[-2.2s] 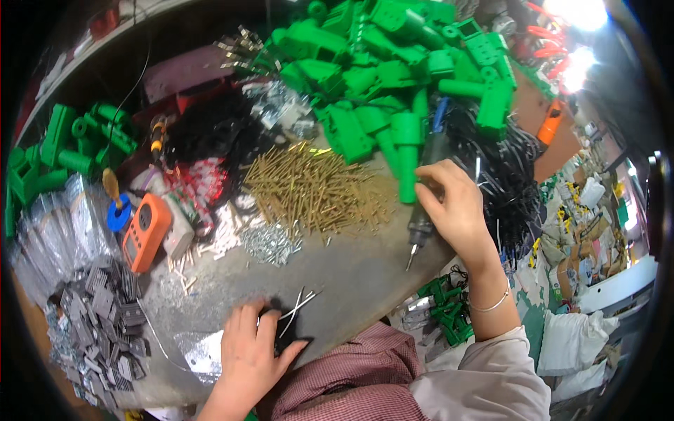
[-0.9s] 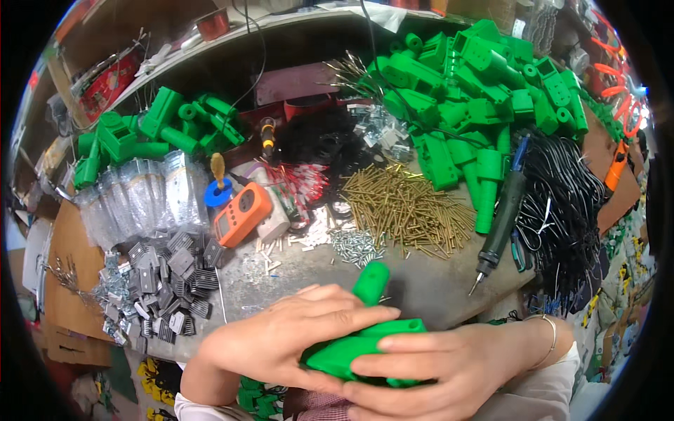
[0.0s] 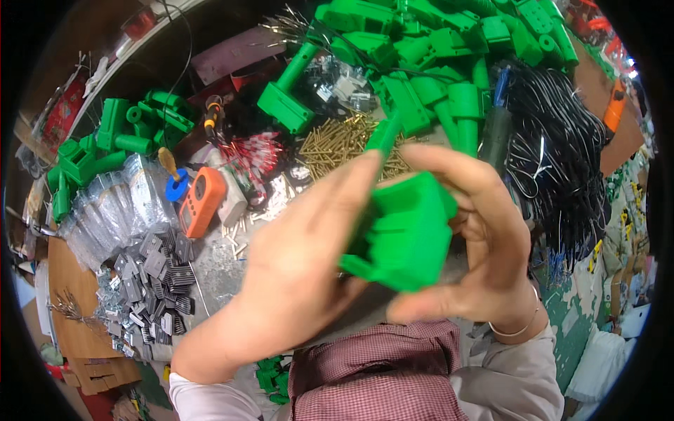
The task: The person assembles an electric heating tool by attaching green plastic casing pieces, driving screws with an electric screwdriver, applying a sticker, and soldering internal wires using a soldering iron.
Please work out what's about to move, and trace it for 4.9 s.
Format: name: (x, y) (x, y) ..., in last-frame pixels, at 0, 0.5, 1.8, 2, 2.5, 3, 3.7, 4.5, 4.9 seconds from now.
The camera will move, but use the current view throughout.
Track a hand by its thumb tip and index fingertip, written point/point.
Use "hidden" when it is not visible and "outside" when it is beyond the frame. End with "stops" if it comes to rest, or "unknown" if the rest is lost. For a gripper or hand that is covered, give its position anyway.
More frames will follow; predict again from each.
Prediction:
green plastic casing half: (400, 226) (228, 246) (222, 278) (250, 263) (275, 297) (280, 290) (251, 274) (341, 275) (333, 271)
long brass screw: hidden hidden hidden (276, 266) (304, 289) (251, 319) (318, 277) hidden hidden
left hand: (377, 258)/(371, 164) (224, 280)/(217, 225) (224, 310)/(217, 261) (264, 305)/(257, 265) (284, 299)/(262, 277) (296, 300)/(255, 258) (301, 346)/(268, 285) (335, 333)/(309, 273) (344, 343)/(370, 284)
right hand: (381, 316)/(424, 136) (411, 208)/(416, 206) (334, 192)/(330, 182) (282, 250)/(288, 226) (304, 273)/(305, 258) (266, 314)/(265, 313) (344, 243)/(276, 193) (378, 283)/(370, 269) (373, 300)/(371, 287)

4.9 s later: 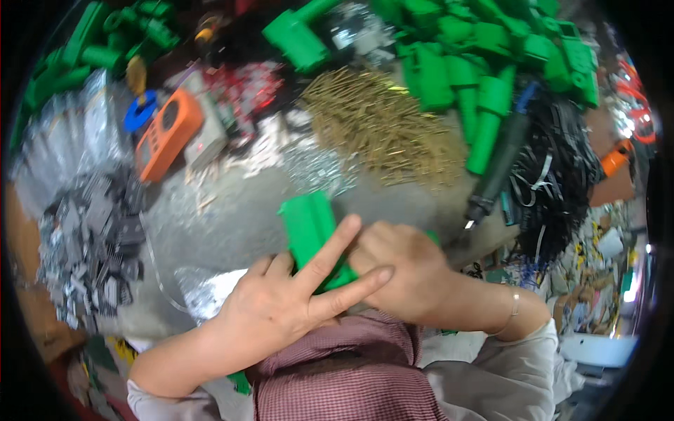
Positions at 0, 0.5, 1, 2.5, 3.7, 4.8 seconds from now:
green plastic casing half: (319, 244) (334, 262) (321, 253) (315, 249) (324, 259) (328, 258)
black electric screwdriver: (499, 166) (500, 166) (471, 207) (450, 216) (462, 244) (508, 157)
bubble-wrapped metal heating plate: (226, 293) (216, 293) (214, 292) (219, 294) (213, 300) (229, 299)
left hand: (324, 329)/(370, 266) (318, 308)/(350, 250) (318, 302)/(344, 235) (333, 306)/(348, 248) (314, 317)/(285, 261) (285, 323)/(274, 261)
right hand: (364, 282)/(364, 268) (480, 177)/(517, 153) (534, 170)/(499, 148) (512, 178)/(477, 168) (523, 219)/(502, 207) (503, 185)/(522, 164)

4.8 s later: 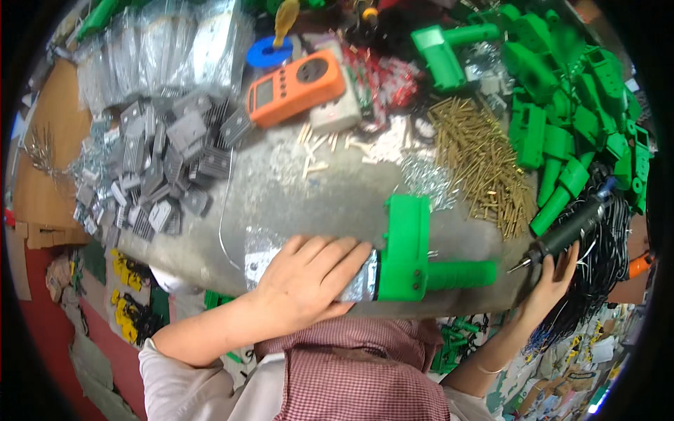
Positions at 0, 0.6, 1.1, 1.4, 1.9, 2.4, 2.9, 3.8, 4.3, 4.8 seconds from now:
green plastic casing half: (416, 261) (394, 279) (398, 276) (395, 278) (365, 281) (365, 281) (365, 281) (350, 274) (359, 266) (346, 274)
black electric screwdriver: (567, 232) (569, 218) stops
bubble-wrapped metal heating plate: (295, 265) (279, 258) (281, 256) (280, 258) (282, 262) (282, 262) (282, 262) (263, 242) (267, 247) (261, 248)
indicator light with red and black wires: hidden hidden hidden (426, 74) (324, 234) (306, 248) hidden hidden (478, 243) (432, 246)
indicator light with red and black wires: hidden hidden hidden hidden hidden hidden (451, 221) (392, 261) (488, 244) (443, 285)
left hand: (341, 307)/(368, 246) (368, 307)/(386, 236) (370, 302)/(387, 236) (372, 299)/(391, 237) (242, 218)/(267, 215) (291, 251)/(300, 238) (368, 297)/(369, 279) (377, 305)/(384, 242) (377, 304)/(385, 239) (378, 298)/(386, 238)
right hand: (554, 254)/(574, 242) (452, 223)/(458, 223) (383, 79)/(397, 80) (444, 92)/(446, 94) (383, 254)/(380, 235) (375, 91)/(386, 91) (438, 245)/(449, 241) (406, 268)/(405, 256) (475, 238)/(477, 224) (407, 278)/(406, 270)

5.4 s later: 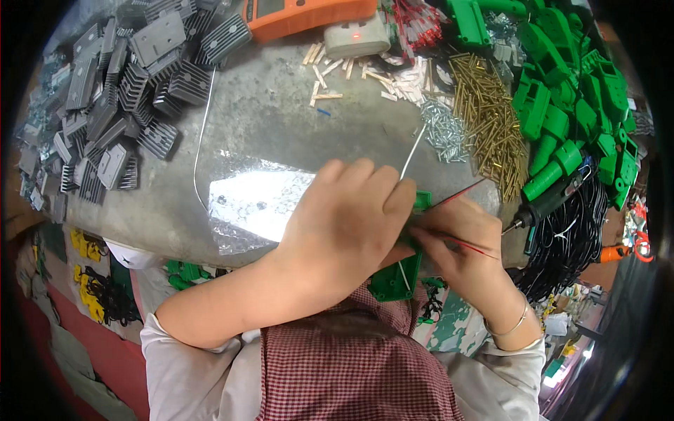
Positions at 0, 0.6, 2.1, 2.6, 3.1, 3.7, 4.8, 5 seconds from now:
green plastic casing half: (406, 242) (495, 277) (413, 252) (402, 249) (408, 264) (426, 246) stops
bubble-wrapped metal heating plate: (269, 205) (305, 262) (270, 212) (260, 212) (278, 211) stops
indicator light with red and black wires: (448, 200) (375, 343) hidden hidden hidden (441, 213) (439, 199) (436, 211)
indicator light with red and black wires: (461, 244) (412, 339) (405, 229) (442, 235) (429, 277) (453, 272) stops
left hand: (392, 253)/(407, 188) (420, 283)/(451, 219) (419, 191)/(425, 161) (411, 192)/(409, 169) (425, 228)/(423, 222) (428, 220)/(436, 208) (420, 205)/(424, 196) (420, 217)/(429, 205)
right hand: (421, 229)/(428, 229) (471, 284)/(494, 254) (413, 216)/(419, 208) (408, 230)/(416, 222) (408, 231)/(410, 215) (449, 218)/(451, 213) (451, 206)/(460, 195) (447, 212)/(451, 211)

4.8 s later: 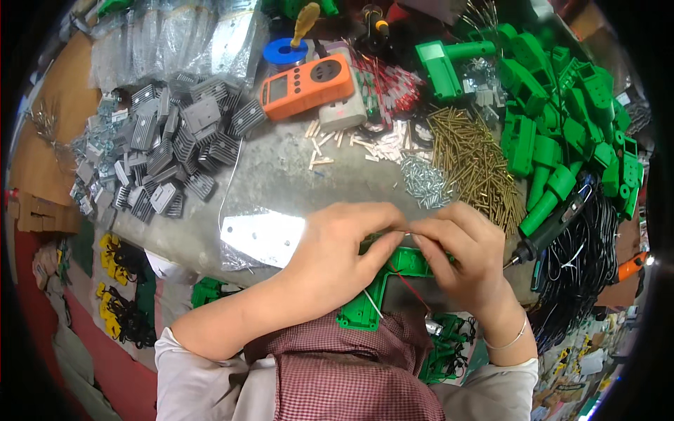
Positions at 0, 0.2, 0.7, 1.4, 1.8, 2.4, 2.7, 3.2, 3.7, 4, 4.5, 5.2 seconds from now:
indicator light with red and black wires: (405, 233) (404, 242) (399, 243) (404, 241) (404, 239) (389, 220) stops
indicator light with red and black wires: (411, 289) (411, 289) (411, 289) (411, 289) (411, 289) (411, 289) (392, 254) (396, 268) (400, 288) (405, 286) (406, 276) (402, 277)
left hand: (390, 239)/(392, 231) (390, 248)/(395, 237) (380, 249)/(388, 240) (384, 246)/(393, 237) (384, 243)/(393, 234) (375, 272)/(396, 263) (370, 257)/(377, 247) (378, 266)/(389, 258) (384, 287)/(393, 279) (382, 291)/(398, 280) (381, 284)/(396, 274) (381, 280)/(387, 271)
right hand: (418, 238)/(421, 226) (412, 242)/(418, 242) (403, 246)/(416, 231) (412, 231)/(413, 237) (405, 260)/(410, 255) (427, 255)/(430, 244) (414, 236)/(422, 236) (393, 313)/(401, 304) (412, 292)/(417, 283) (402, 294)/(408, 291) (399, 290)/(397, 293) (407, 283)/(410, 281)

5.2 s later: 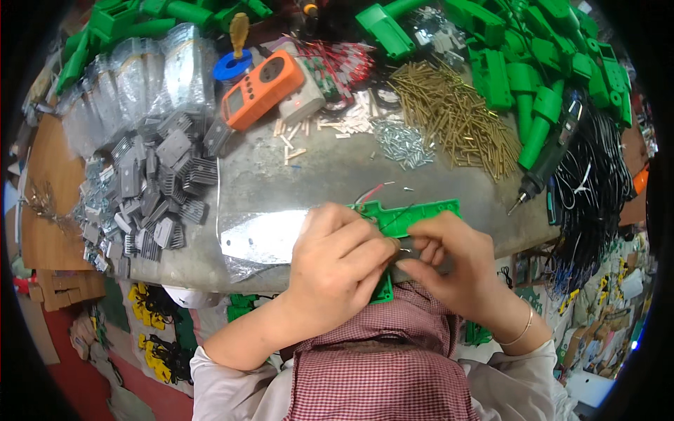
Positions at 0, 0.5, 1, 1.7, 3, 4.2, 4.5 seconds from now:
green plastic casing half: (385, 224) (385, 224) (382, 235) (376, 242) (376, 242) (398, 242) (398, 245)
bubble-wrapped metal heating plate: (272, 237) (272, 237) (272, 237) (272, 237) (272, 237) (304, 247) (303, 250)
indicator light with red and black wires: (400, 248) (385, 251) stops
gray finned heat sink: hidden hidden (183, 133) (235, 161) (288, 250) (342, 306) (342, 305)
gray finned heat sink: hidden hidden (209, 127) (289, 130) (293, 153) stops
left hand: (384, 256)/(386, 246) (260, 203)/(251, 172) (193, 161)/(193, 140) (213, 165)/(221, 143) (291, 269)/(289, 209) (323, 323)/(342, 287) (320, 323)/(339, 283)
right hand: (411, 253)/(415, 250) (470, 222)/(478, 227) (464, 224)/(469, 220) (272, 138)/(277, 115) (463, 140)/(456, 123) (422, 222)/(437, 214) (422, 224)/(437, 216)

